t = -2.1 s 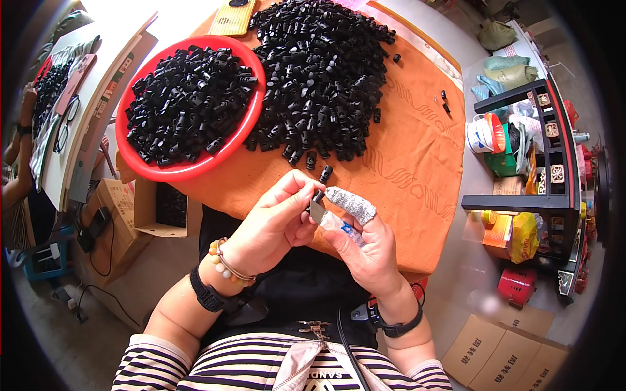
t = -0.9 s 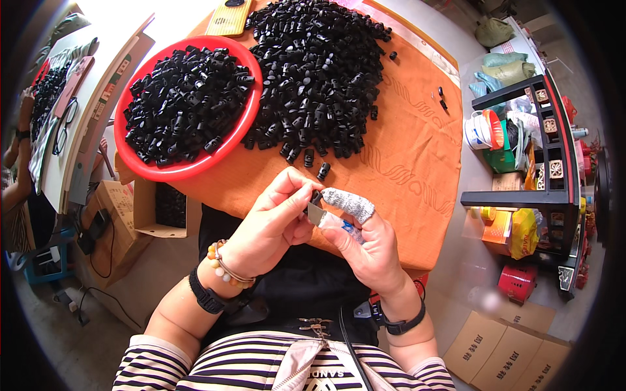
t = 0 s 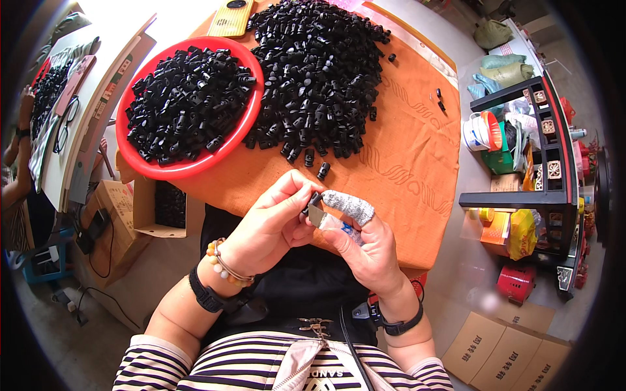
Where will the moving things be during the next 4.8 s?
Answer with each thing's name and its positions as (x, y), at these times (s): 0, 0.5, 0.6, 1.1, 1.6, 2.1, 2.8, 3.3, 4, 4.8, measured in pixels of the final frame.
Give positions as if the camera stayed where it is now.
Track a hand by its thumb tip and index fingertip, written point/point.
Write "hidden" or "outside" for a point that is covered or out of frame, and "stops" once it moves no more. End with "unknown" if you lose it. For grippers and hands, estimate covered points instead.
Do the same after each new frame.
small knife with tape-wrapped handle: (332, 223) (355, 200) (347, 193) (338, 191) (359, 191) (332, 174) (346, 194) (326, 214) (325, 221) (330, 220)
small black plastic part: (324, 170) (324, 170) (324, 170) (324, 170) (324, 170) (326, 173) (320, 197) (307, 192) (309, 200) (303, 211)
left hand: (302, 185)/(316, 193) (310, 190)/(322, 195) (311, 194)/(324, 197) (306, 190)/(314, 200) (186, 133)/(182, 106) (279, 174)/(292, 164) (307, 191)/(320, 181) (297, 186)/(310, 178) (298, 189)/(310, 190) (298, 195)/(310, 196)
right hand: (328, 232)/(329, 200) (345, 211)/(353, 174) (337, 210)/(351, 164) (324, 199)/(329, 161) (340, 195)/(355, 164) (316, 186)/(334, 147) (321, 214)/(347, 153) (326, 224)/(331, 185) (322, 228)/(325, 193) (324, 230)/(327, 200)

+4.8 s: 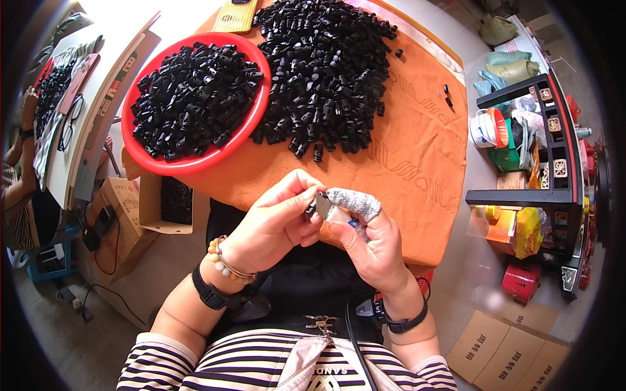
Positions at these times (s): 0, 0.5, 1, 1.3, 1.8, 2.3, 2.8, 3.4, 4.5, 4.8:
small knife with tape-wrapped handle: (338, 215) (333, 223) (333, 222) (333, 222) (340, 214) (340, 188) (352, 181) (325, 156) (337, 192) (329, 204)
small black plastic part: (313, 205) (316, 199) (317, 200) (316, 199) (313, 204) (322, 206) (311, 189) hidden hidden hidden
small black plastic part: (318, 152) (318, 152) (318, 152) (318, 152) (318, 152) (318, 152) (318, 152) hidden (304, 188) (298, 188)
left hand: (306, 190)/(318, 191) (307, 187)/(317, 187) (307, 189)/(317, 189) (307, 189)/(315, 189) (310, 188)/(317, 187) (315, 189)/(325, 192) (301, 181)/(312, 176) (191, 139)/(194, 111) (295, 177)/(310, 184) (288, 174)/(307, 175)
right hand: (333, 225)/(336, 195) (328, 232)/(334, 195) (332, 230)/(336, 194) (332, 228)/(333, 195) (339, 221)/(335, 195) (322, 198)/(337, 154) (332, 182)/(347, 147) (313, 164)/(350, 115) (319, 204)/(340, 152) (325, 210)/(336, 167)

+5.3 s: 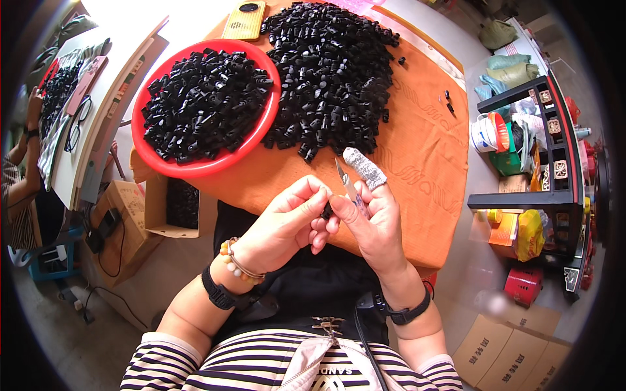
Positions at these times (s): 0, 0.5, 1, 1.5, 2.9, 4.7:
small knife with tape-wrapped handle: (351, 189) (340, 199) (336, 218) (334, 218) (339, 215) (343, 187)
small black plastic part: (327, 209) (320, 198) (318, 196) (319, 197) (317, 200) (319, 203)
right hand: (336, 199)/(348, 158) (340, 206)/(341, 173) (331, 222)/(334, 187) (330, 226)/(334, 193) (331, 223)/(336, 193) (331, 195)/(339, 162)

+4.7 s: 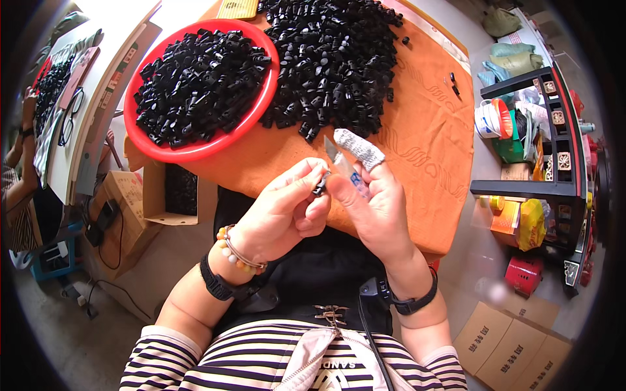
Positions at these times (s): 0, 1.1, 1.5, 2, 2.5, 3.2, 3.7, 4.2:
small knife with tape-wrapped handle: (345, 167) (402, 146) (375, 130) (360, 132) (342, 143) (339, 172) (346, 175) (336, 191)
small black plastic part: hidden hidden hidden hidden hidden (324, 180) (323, 183) (313, 170)
left hand: (316, 169)/(324, 181) (166, 127)/(178, 103) (311, 172)/(322, 164) (317, 173)/(325, 168) (316, 172)/(323, 165) (310, 167)/(320, 167) (314, 171)/(324, 174) (299, 163)/(318, 157)
right hand: (333, 176)/(341, 141) (382, 147)/(405, 119) (365, 138)/(394, 102) (354, 138)/(374, 100) (336, 150)/(359, 105) (337, 186)/(337, 159) (336, 187)/(347, 130) (333, 201)/(342, 159)

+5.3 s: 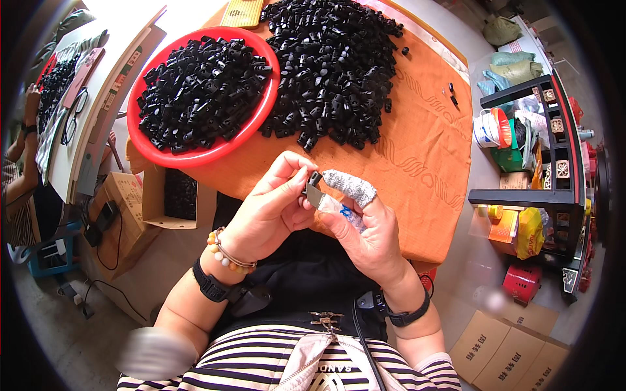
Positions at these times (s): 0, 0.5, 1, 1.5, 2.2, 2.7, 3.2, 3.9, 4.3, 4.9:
small knife with tape-wrapped handle: (331, 205) (330, 206) (331, 208) (337, 203) (332, 208) (338, 200) (333, 176) (383, 146) (366, 146) (348, 191)
small black plastic part: (312, 182) (313, 183) (313, 185) (310, 192) (315, 185) (312, 192) (313, 201) hidden hidden hidden
left hand: (300, 171)/(310, 171) (300, 172)/(310, 174) (300, 175)/(312, 173) (301, 177)/(313, 175) (304, 175)/(312, 175) (306, 175)/(315, 177) (311, 183)/(317, 182) (177, 127)/(181, 94) (218, 134)/(232, 109) (319, 183)/(319, 193)
right hand: (327, 214)/(332, 181) (325, 215)/(333, 181) (326, 215)/(329, 184) (333, 212)/(332, 186) (327, 219)/(334, 184) (335, 212)/(338, 181) (319, 186)/(333, 142) (367, 150)/(387, 126) (358, 153)/(381, 120) (333, 206)/(359, 140)

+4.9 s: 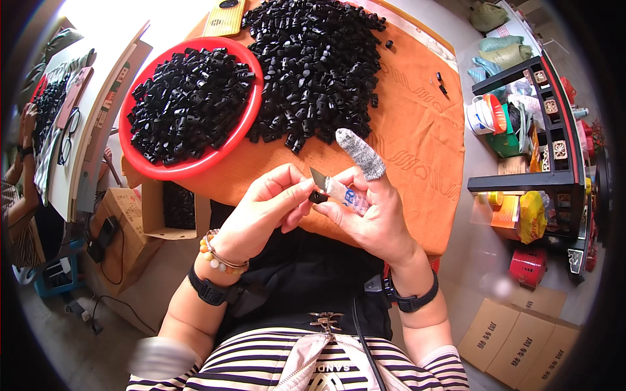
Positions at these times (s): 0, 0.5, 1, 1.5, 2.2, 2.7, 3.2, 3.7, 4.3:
small knife with tape-wrapped handle: (337, 190) (346, 187) (341, 194) (327, 213) (325, 212) (332, 208) (327, 216) (327, 215) (339, 194)
small black plastic part: (318, 197) (317, 200) (310, 190) (308, 192) (309, 193) (305, 204) (311, 195) stops
left hand: (307, 184)/(309, 194) (303, 189)/(316, 186) (296, 182)/(313, 179) (297, 179)/(308, 183) (297, 181)/(303, 185) (297, 187)/(303, 188) (299, 184)/(304, 186) (298, 186)/(302, 188) (301, 186)/(307, 193)
right hand: (324, 205)/(344, 139) (330, 203)/(349, 137) (339, 208)/(345, 162) (320, 220)/(328, 179) (321, 220)/(323, 187) (326, 220)/(326, 189) (320, 226)/(325, 188) (322, 223)/(323, 191) (335, 202)/(341, 165)

